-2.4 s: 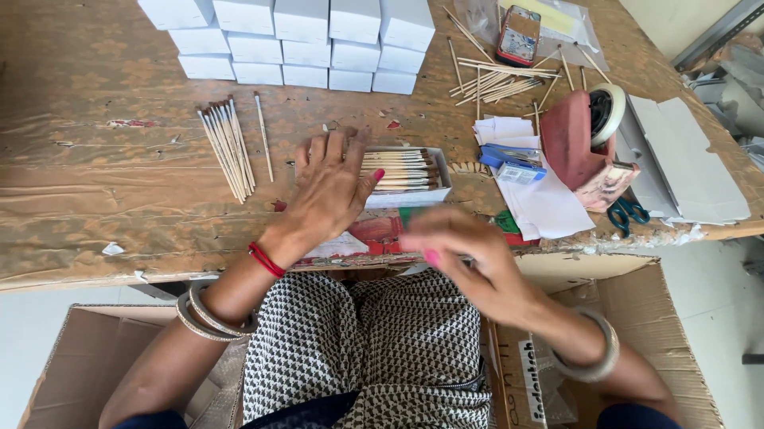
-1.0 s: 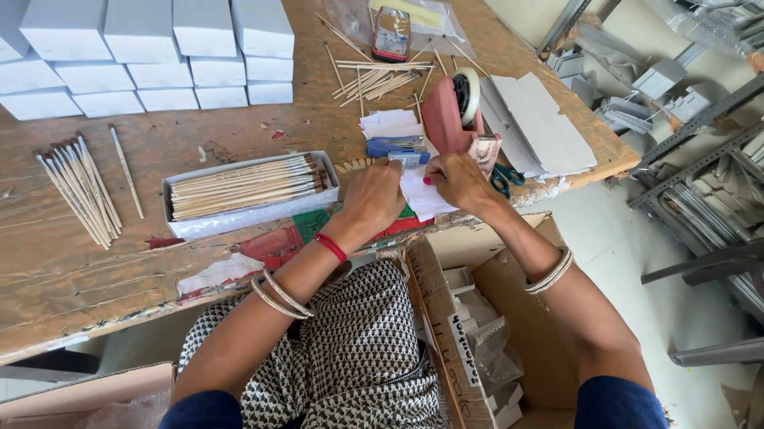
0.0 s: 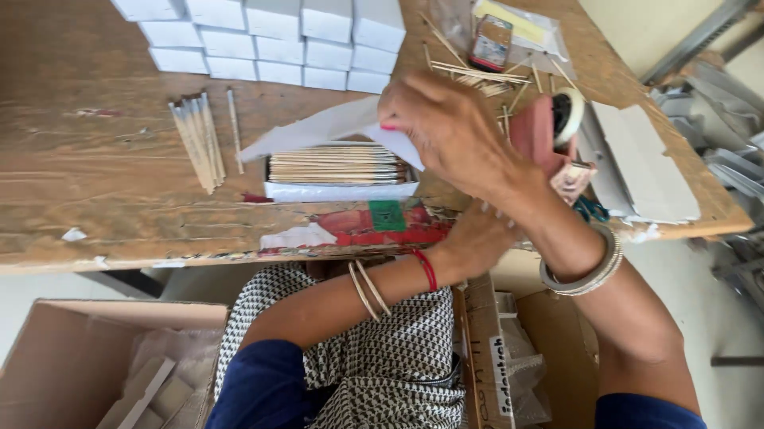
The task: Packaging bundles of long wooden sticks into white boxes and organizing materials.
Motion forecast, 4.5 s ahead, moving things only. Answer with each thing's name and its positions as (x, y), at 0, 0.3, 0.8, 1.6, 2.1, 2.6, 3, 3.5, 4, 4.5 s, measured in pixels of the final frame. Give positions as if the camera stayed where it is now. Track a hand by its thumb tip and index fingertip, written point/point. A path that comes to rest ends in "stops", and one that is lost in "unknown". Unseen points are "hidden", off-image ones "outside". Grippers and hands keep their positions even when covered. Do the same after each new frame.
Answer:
white box tray filled with wooden sticks: (340, 173) (340, 173) (337, 184) (336, 187) (338, 196) (372, 183) (362, 181) (361, 185) stops
white paper sheet: (334, 126) (325, 156) (345, 161) (360, 171) (350, 179) (373, 157) (362, 163) hidden hidden hidden
bubble wrap sheet: (340, 191) (340, 191) (340, 191) (340, 191) (340, 191) (369, 235) (363, 228) (362, 173) (357, 165) (356, 173)
left hand: (505, 243)/(518, 214) (447, 262)/(430, 261) (368, 202)/(341, 142) (331, 216)/(314, 157) (287, 219)/(305, 171) (283, 215)/(315, 151) (293, 208)/(308, 181) (306, 167)/(298, 167) (308, 157)/(307, 140) (329, 169)/(290, 182)
right hand: (399, 113)/(390, 119) (397, 172)/(371, 165) (382, 181)/(355, 158) (372, 221)/(372, 163) (416, 213)/(391, 159) (450, 205)/(412, 146) (429, 209)/(413, 174) (411, 168)/(412, 160) (400, 160)/(401, 148) (393, 155)/(398, 157)

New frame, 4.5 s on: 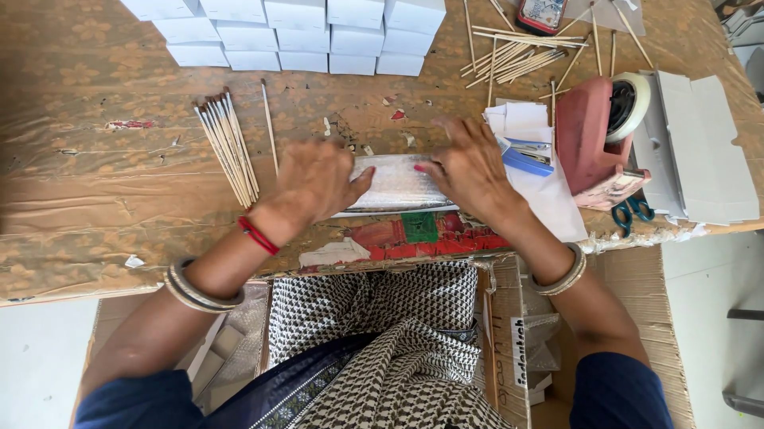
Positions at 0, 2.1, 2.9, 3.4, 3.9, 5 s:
white box tray filled with wooden sticks: (392, 191) hidden (415, 250) (398, 244) (401, 263) hidden
white box lid: hidden hidden (417, 231) (399, 223) (399, 238) (403, 258)
right hand: (432, 162)/(438, 165) (518, 318)/(526, 306) (504, 187)/(493, 180) (462, 206)/(455, 188) (437, 271)/(439, 206) (418, 300)/(410, 214)

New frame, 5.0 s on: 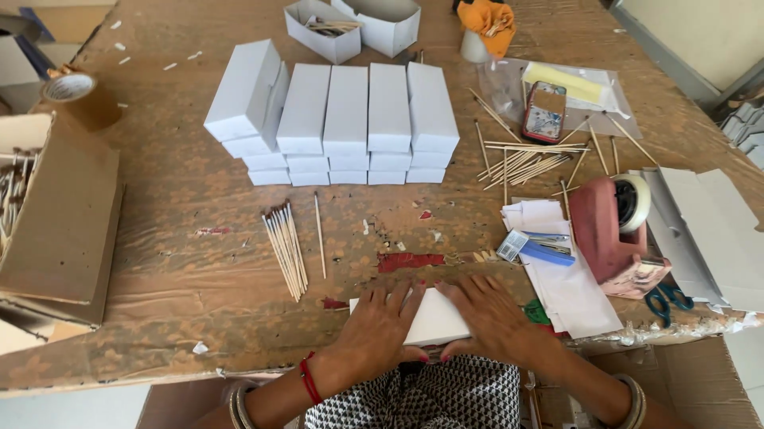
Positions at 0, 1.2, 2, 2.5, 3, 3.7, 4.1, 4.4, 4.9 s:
white box lid: (427, 317) (457, 289) (457, 284) (452, 284) (457, 286) (454, 287) (452, 287) (442, 283) (418, 259)
left hand: (425, 360)/(416, 281) (415, 301)/(427, 291) (421, 302)/(426, 288) (411, 305)/(421, 295) (408, 308)/(437, 285) (407, 309)/(432, 283) (398, 306)/(438, 308) (399, 308)/(410, 263) (416, 272)/(423, 246)
right hand: (441, 355)/(432, 282) (618, 290)/(619, 278) (656, 269)/(653, 268) (624, 300)/(598, 311) (489, 290)/(440, 305) (480, 311)/(437, 316) (511, 315)/(493, 306) (499, 306)/(513, 262) (549, 290)/(545, 279)

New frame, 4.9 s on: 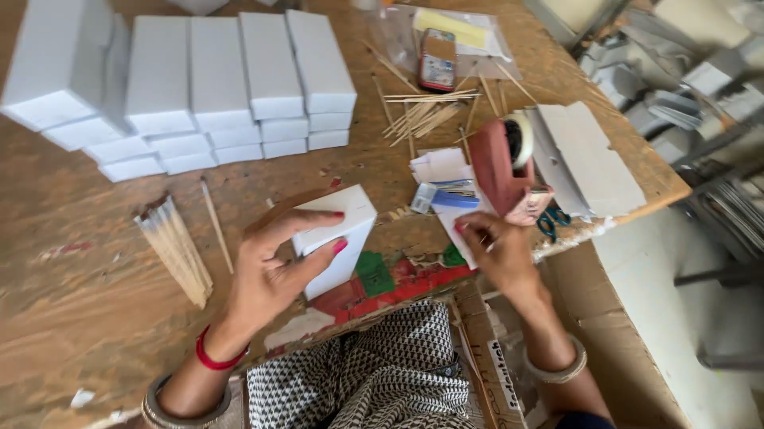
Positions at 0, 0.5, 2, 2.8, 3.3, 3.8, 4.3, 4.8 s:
white box lid: (332, 236) (339, 233) (330, 216) (367, 234) (366, 235) (376, 243) (370, 235) (315, 246)
left hand: (332, 250)/(334, 222) (337, 237)/(329, 222) (348, 272)/(338, 222) (333, 259)/(343, 244) (330, 259)/(339, 247) (330, 275)/(347, 249) (312, 275)/(356, 258) (323, 271)/(320, 239)
right hand: (466, 234)/(461, 225) (554, 186)/(549, 186) (467, 258)/(438, 233) (560, 173)/(555, 176) (561, 203)/(556, 208) (399, 235)/(358, 267) (420, 260)/(403, 254) (402, 271)/(394, 256)

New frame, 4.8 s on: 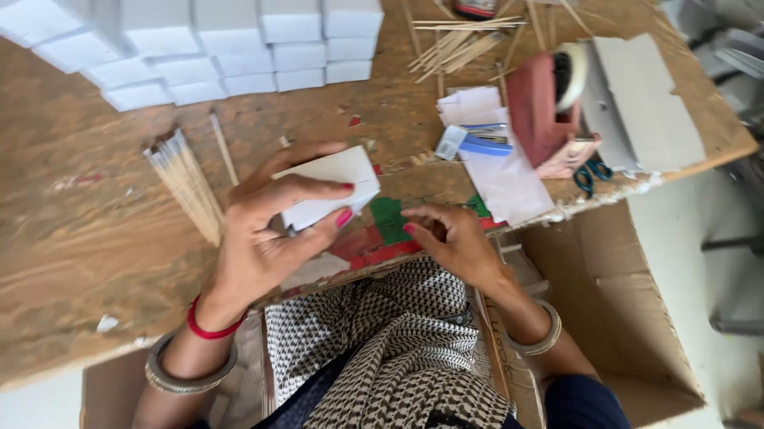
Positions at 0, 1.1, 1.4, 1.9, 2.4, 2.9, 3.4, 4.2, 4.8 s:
white box lid: (328, 191) (332, 187) (350, 215) (354, 244) (348, 220) outside outside outside hidden
left hand: (335, 219)/(333, 183) (337, 216)/(333, 184) (365, 241)/(360, 232) (366, 285)/(370, 271) (238, 258)/(242, 242) outside outside (52, 139)/(50, 112) (177, 420)/(177, 417)
right hand: (420, 227)/(412, 211) (607, 165)/(604, 166) (510, 243)/(441, 264) (456, 249)/(381, 274) (381, 200)/(345, 212) outside outside (204, 159)/(181, 143) (246, 309)/(189, 304)

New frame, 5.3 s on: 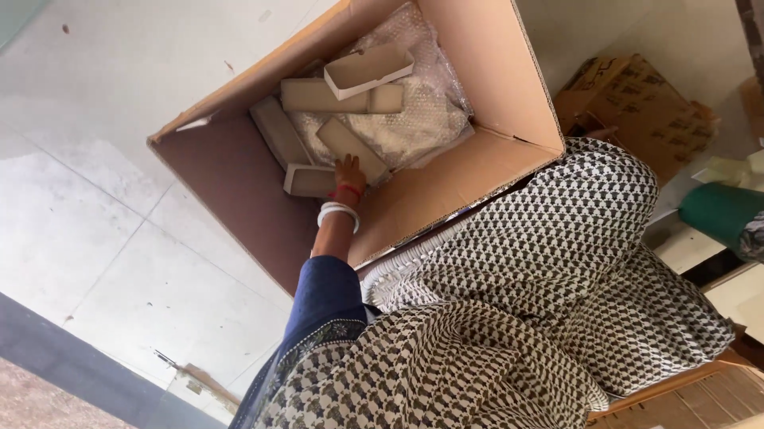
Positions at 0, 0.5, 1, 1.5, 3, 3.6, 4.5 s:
empty white box tray: (352, 150) (397, 159) (514, 336) hidden outside stops
bubble wrap sheet: (406, 125) (406, 125) (365, 141) (343, 150) (666, 340) outside outside
left hand: (358, 178)/(358, 174) (403, 159)/(403, 150) (461, 236)/(454, 225) (378, 161)/(383, 157) (591, 305)/(600, 292) outside outside

